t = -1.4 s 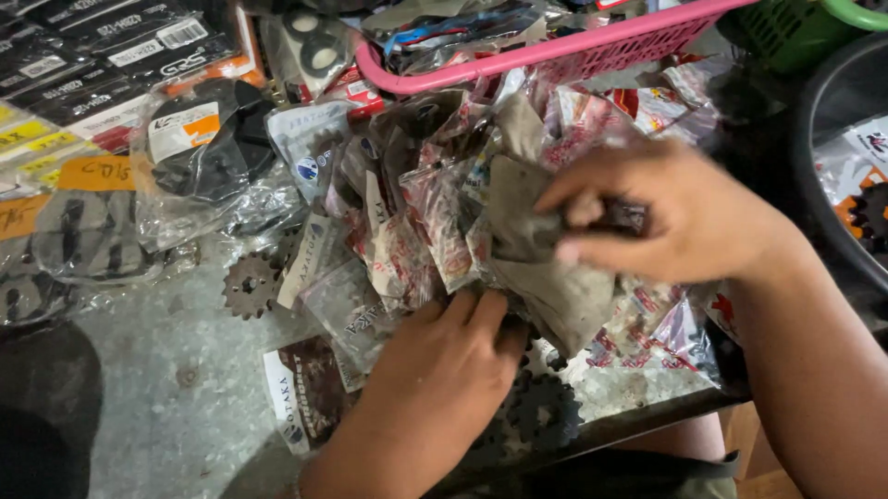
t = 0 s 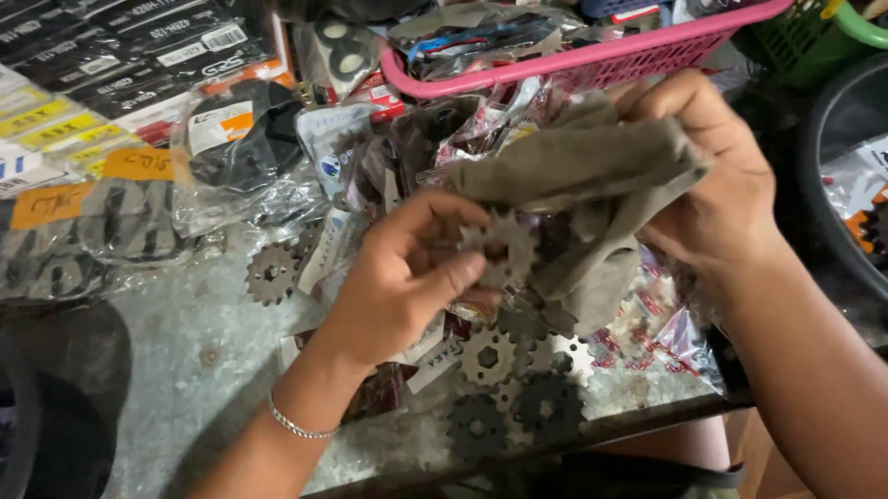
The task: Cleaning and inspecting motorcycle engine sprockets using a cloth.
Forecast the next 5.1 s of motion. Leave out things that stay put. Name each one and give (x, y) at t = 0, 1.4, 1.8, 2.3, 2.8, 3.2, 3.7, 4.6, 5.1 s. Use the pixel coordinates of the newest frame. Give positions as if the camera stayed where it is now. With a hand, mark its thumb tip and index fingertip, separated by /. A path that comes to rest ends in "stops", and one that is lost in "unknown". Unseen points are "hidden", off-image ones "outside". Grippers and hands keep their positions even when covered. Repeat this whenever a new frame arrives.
olive-grey cloth: (590, 194) (549, 308) (663, 257) stops
grey steel sprocket: (497, 251) (496, 260) (542, 266) (723, 323) outside outside outside (887, 287) outside
black sprocket: (547, 408) (547, 408) (547, 408) (547, 408) (547, 408) (554, 391) (522, 331) (808, 304) (603, 272)
left hand: (477, 259)/(483, 224) (497, 303)/(505, 231) (531, 310)/(534, 267) (574, 391)/(585, 368) (565, 453)/(595, 383) (550, 446)/(583, 388) (555, 370)/(564, 355) (819, 336)/(881, 261) (579, 295)/(620, 227)
right hand: (671, 141)/(651, 149) (551, 282)/(503, 254) (676, 305)/(669, 239) (827, 353)/(825, 351) outside outside outside outside (844, 332)/(858, 311)

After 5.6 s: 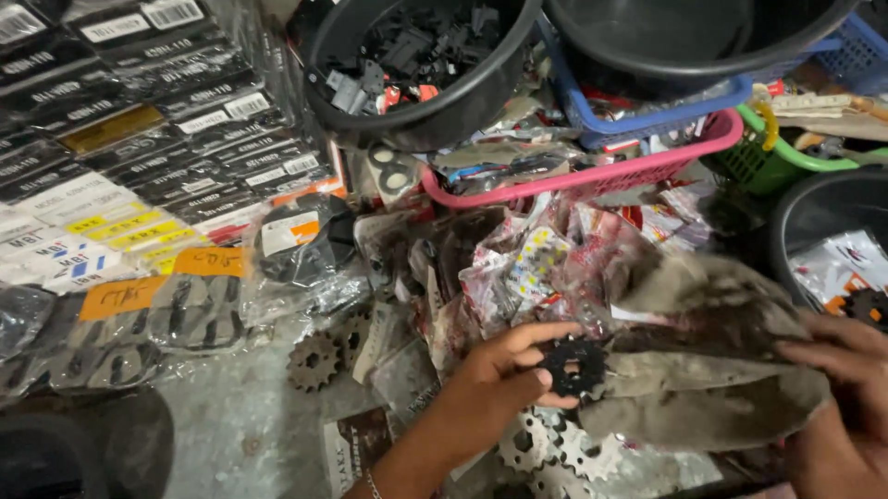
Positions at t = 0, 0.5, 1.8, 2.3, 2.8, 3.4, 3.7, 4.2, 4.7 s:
olive-grey cloth: (701, 360) (547, 303) (558, 326) (601, 358) (661, 324) (669, 371) (669, 371) (669, 371) (664, 343)
black sprocket: (572, 367) hidden hidden (573, 376) (581, 388) (851, 371) outside (859, 314) (859, 314)
left hand: (550, 381)/(579, 330) (534, 388)/(560, 381) (542, 399)/(559, 362) (559, 422)/(570, 352) (564, 408)/(579, 360) (569, 412)/(576, 399) (565, 442)/(571, 428) (587, 475)/(589, 428) (592, 489)/(571, 431)
right hand: (778, 375)/(780, 357) (529, 435)/(527, 341) (596, 413)/(579, 358) (660, 394)/(676, 376) (628, 397)/(649, 361) (860, 391)/(880, 380) outside (742, 423)/(746, 389) (685, 393)/(688, 359)

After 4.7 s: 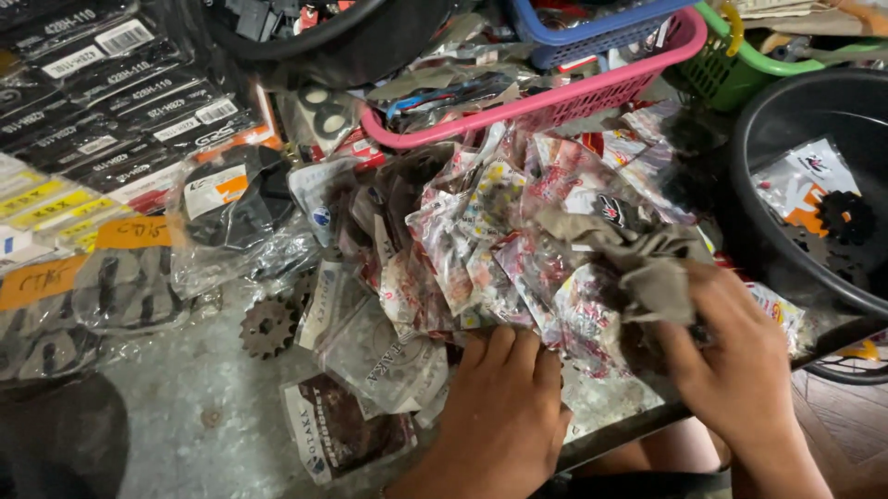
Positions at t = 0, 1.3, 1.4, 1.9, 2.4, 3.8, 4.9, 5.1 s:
olive-grey cloth: (641, 270) (518, 332) (510, 334) (539, 349) (549, 354) (569, 369) (563, 370) (592, 359)
silver sprocket: hidden hidden hidden hidden (544, 338) (572, 351) (572, 344) (575, 339)
left hand: (568, 425)/(545, 370) (499, 309)/(531, 305) (501, 317)/(544, 325) (544, 359)/(549, 388) (513, 335)/(538, 345) (548, 367)/(584, 339) (536, 352)/(576, 345) (544, 359)/(582, 357)
right hand: (662, 320)/(666, 285) (564, 397)/(540, 301) (549, 382)/(519, 287) (557, 359)/(528, 307) (569, 356)/(536, 300) (543, 370)/(563, 311) (550, 369)/(568, 309) (578, 351)/(575, 313)

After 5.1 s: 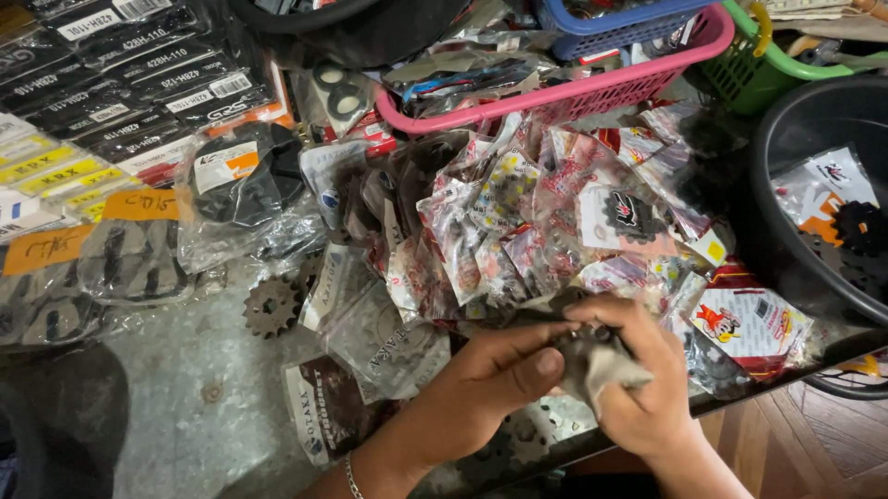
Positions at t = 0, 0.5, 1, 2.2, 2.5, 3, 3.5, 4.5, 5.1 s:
olive-grey cloth: (597, 358) (638, 307) (573, 383) (607, 279) (607, 279) (607, 279) (607, 279) (607, 279) (598, 256)
silver sprocket: (583, 337) (539, 321) (525, 318) (552, 347) (555, 358) (855, 338) outside (811, 321) hidden
silver sprocket: (523, 431) (523, 431) (523, 431) (523, 431) (523, 431) hidden hidden hidden (552, 340)
left hand: (551, 355)/(588, 355) (539, 334)/(561, 295) (503, 319)/(541, 285) (551, 353)/(531, 292) (580, 384)/(544, 286) (553, 432)/(541, 419) (505, 410)/(515, 393) (544, 430)/(561, 408) (530, 337)/(551, 301)
right hand: (583, 349)/(582, 311) (636, 314)/(654, 281) (555, 402)/(581, 328) (557, 367)/(557, 311) (571, 358)/(571, 339) (870, 360)/outside outside (833, 344)/(835, 327) (574, 358)/(562, 285)

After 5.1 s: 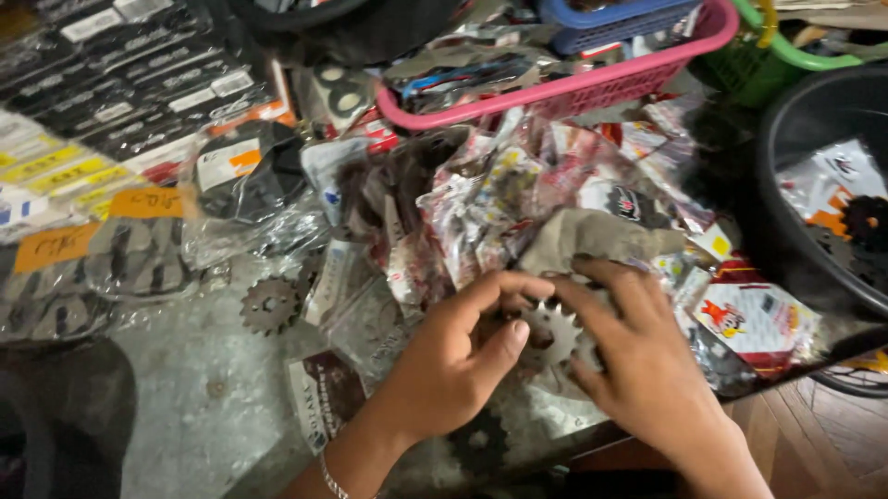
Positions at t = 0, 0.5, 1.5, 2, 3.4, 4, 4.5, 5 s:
olive-grey cloth: (597, 249) (621, 333) (582, 302) (571, 330) (573, 323) (574, 336) (579, 341) (582, 381)
silver sprocket: (545, 335) (547, 304) (542, 295) (535, 282) (532, 281) (541, 310) (549, 309) hidden
left hand: (525, 333)/(546, 297) (523, 328)/(548, 264) (530, 331)/(544, 260) (532, 334)/(543, 255) (515, 311)/(530, 242) (547, 339)/(562, 276) (545, 330)/(557, 289) (562, 353)/(583, 350)
right hand: (572, 353)/(559, 279) (655, 333)/(659, 293) (559, 361)/(570, 282) (555, 391)/(548, 321) (557, 393)/(580, 286) (567, 380)/(589, 288) (558, 385)/(595, 302) (590, 359)/(602, 311)

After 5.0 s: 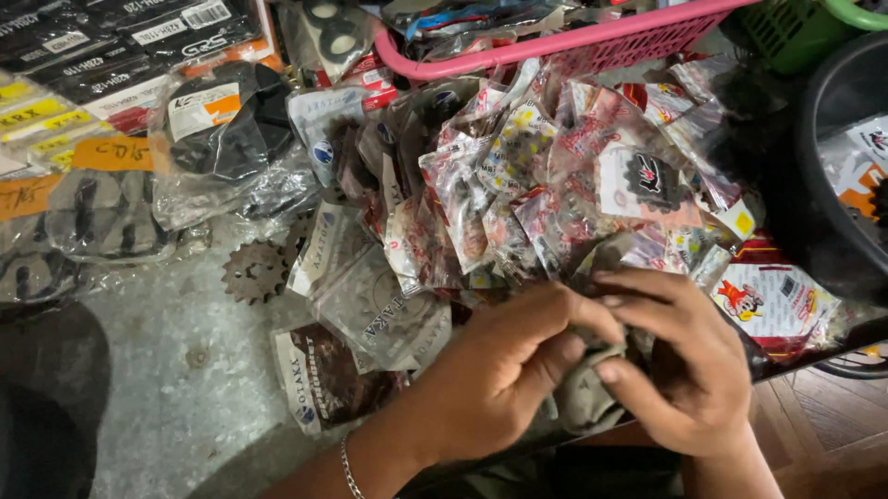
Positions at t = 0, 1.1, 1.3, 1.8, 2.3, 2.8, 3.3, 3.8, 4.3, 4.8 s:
olive-grey cloth: (594, 374) (595, 376) (592, 379) (586, 375) (581, 367) (589, 379) (577, 373) (578, 378) (575, 375) (658, 335)
silver sprocket: hidden hidden (577, 351) (553, 332) (545, 322) (553, 335) (541, 321) (548, 323) (545, 321) (557, 281)
left hand: (577, 347)/(603, 345) (553, 355)/(581, 338) (550, 361)/(588, 337) (540, 345)/(562, 323) (531, 331)/(553, 309) (548, 355)/(566, 334) (535, 333)/(546, 306) (544, 339)/(551, 306) (538, 325)/(546, 289) (526, 310)/(550, 220)
right hand: (603, 351)/(620, 300) (616, 357)/(624, 353) (610, 352)/(619, 351) (596, 355)/(615, 355) (603, 367)/(617, 360) (597, 350)/(611, 347) (594, 383)/(613, 381) (589, 360)/(607, 361) (587, 387)/(608, 388) (798, 315)/(768, 331)

